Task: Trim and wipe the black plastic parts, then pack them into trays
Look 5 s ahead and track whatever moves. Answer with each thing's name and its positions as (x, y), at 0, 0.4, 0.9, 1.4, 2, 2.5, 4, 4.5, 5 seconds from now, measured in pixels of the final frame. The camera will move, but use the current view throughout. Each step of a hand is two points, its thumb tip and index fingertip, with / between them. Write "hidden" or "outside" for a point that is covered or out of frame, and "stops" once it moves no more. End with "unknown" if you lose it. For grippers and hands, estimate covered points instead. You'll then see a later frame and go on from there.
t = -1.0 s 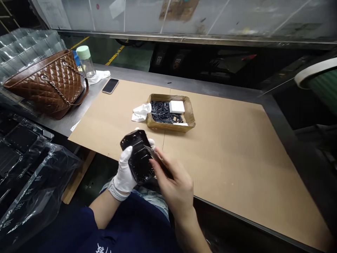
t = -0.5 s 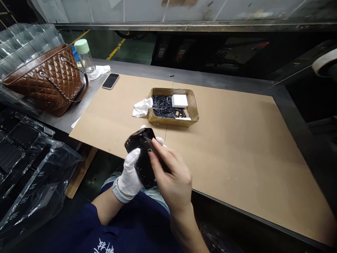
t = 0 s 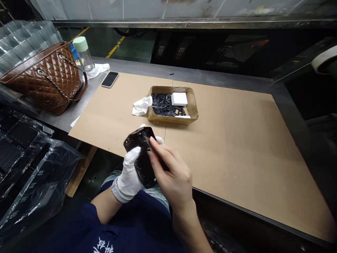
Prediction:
silver utility knife: (159, 157) (166, 155) (148, 145) (148, 145) (148, 145) (149, 145) (148, 140) (177, 134) (167, 139)
left hand: (139, 146)/(153, 141) (140, 146)/(154, 141) (141, 147)/(149, 141) (142, 147)/(149, 140) (144, 148)/(149, 137) (145, 148)/(151, 137) (142, 145)/(145, 136) (137, 136)/(155, 134) (146, 152)/(154, 143)
right hand: (152, 152)/(148, 135) (156, 152)/(154, 136) (149, 151)/(146, 132) (150, 151)/(145, 132) (151, 151)/(146, 133) (153, 150)/(146, 132) (150, 144)/(144, 131) (177, 135)/(175, 131) (149, 147)/(146, 147)

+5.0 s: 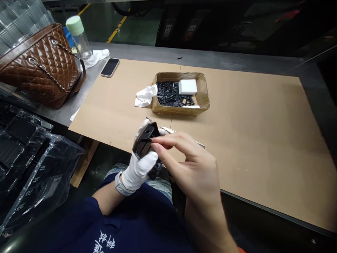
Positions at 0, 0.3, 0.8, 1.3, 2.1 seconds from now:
black ribbed plastic part: (147, 146) (149, 146) (148, 145) (134, 142) (139, 128)
left hand: (150, 148)/(158, 137) (165, 154)/(157, 126) (161, 155)/(148, 125) (119, 129)/(139, 122) (141, 130)/(135, 135)
right hand: (153, 142)/(150, 143) (158, 146)/(156, 152) (159, 146)/(157, 152) (167, 137)/(165, 142) (180, 89)/(183, 81)

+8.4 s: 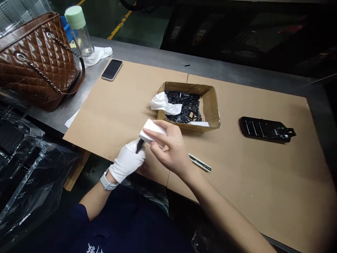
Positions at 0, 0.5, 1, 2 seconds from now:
black ribbed plastic part: (140, 145) (138, 152) (133, 150) (130, 151)
white sponge block: (153, 131) (148, 140) (144, 138) (143, 136)
left hand: (143, 149)/(145, 150) (144, 149)/(147, 149) (140, 150)/(143, 151) (134, 159)/(135, 161)
right hand: (149, 148)/(138, 140) (146, 150)/(139, 142) (147, 146)/(136, 135) (143, 147)/(131, 137)

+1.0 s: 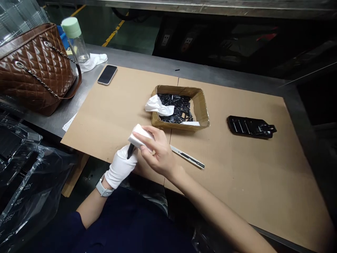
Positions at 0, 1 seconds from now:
left hand: (138, 149)/(140, 150) (132, 158)/(133, 161)

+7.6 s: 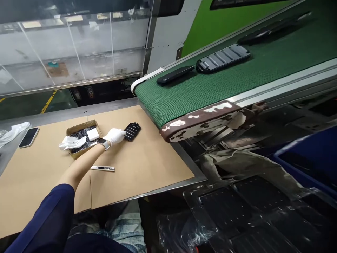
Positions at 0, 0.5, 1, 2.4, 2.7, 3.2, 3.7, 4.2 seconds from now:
black ribbed plastic part: (132, 131) (125, 156) (77, 190) (45, 196) (33, 192) (26, 193) (33, 196) (36, 197)
silver utility knife: (103, 168) (103, 168) (103, 168) (103, 168) (103, 168) (98, 165) (52, 186) (55, 188)
left hand: (124, 137)/(123, 137) (101, 177)/(107, 177) (74, 180)/(90, 176) (33, 194)/(41, 179) (22, 185)/(27, 176) (11, 187)/(24, 173) (21, 195)/(39, 177) (23, 197)/(43, 177)

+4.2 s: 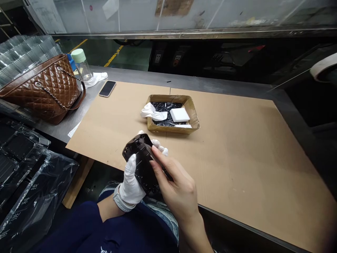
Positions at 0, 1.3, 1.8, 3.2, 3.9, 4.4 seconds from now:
black ribbed plastic part: (143, 162) (144, 164) (147, 163) (148, 160) (135, 150) (130, 142)
silver utility knife: (161, 164) (162, 168) (171, 165) (171, 157) (189, 160) (164, 142)
left hand: (133, 155)/(148, 143) (134, 154)/(146, 145) (138, 154)/(151, 147) (160, 166)/(151, 143) (131, 139)/(134, 137) (131, 145)/(130, 148)
right hand: (154, 163)/(150, 147) (153, 164)/(147, 148) (160, 163)/(156, 147) (157, 152)/(151, 157) (174, 146)/(177, 146) (151, 115)/(155, 112)

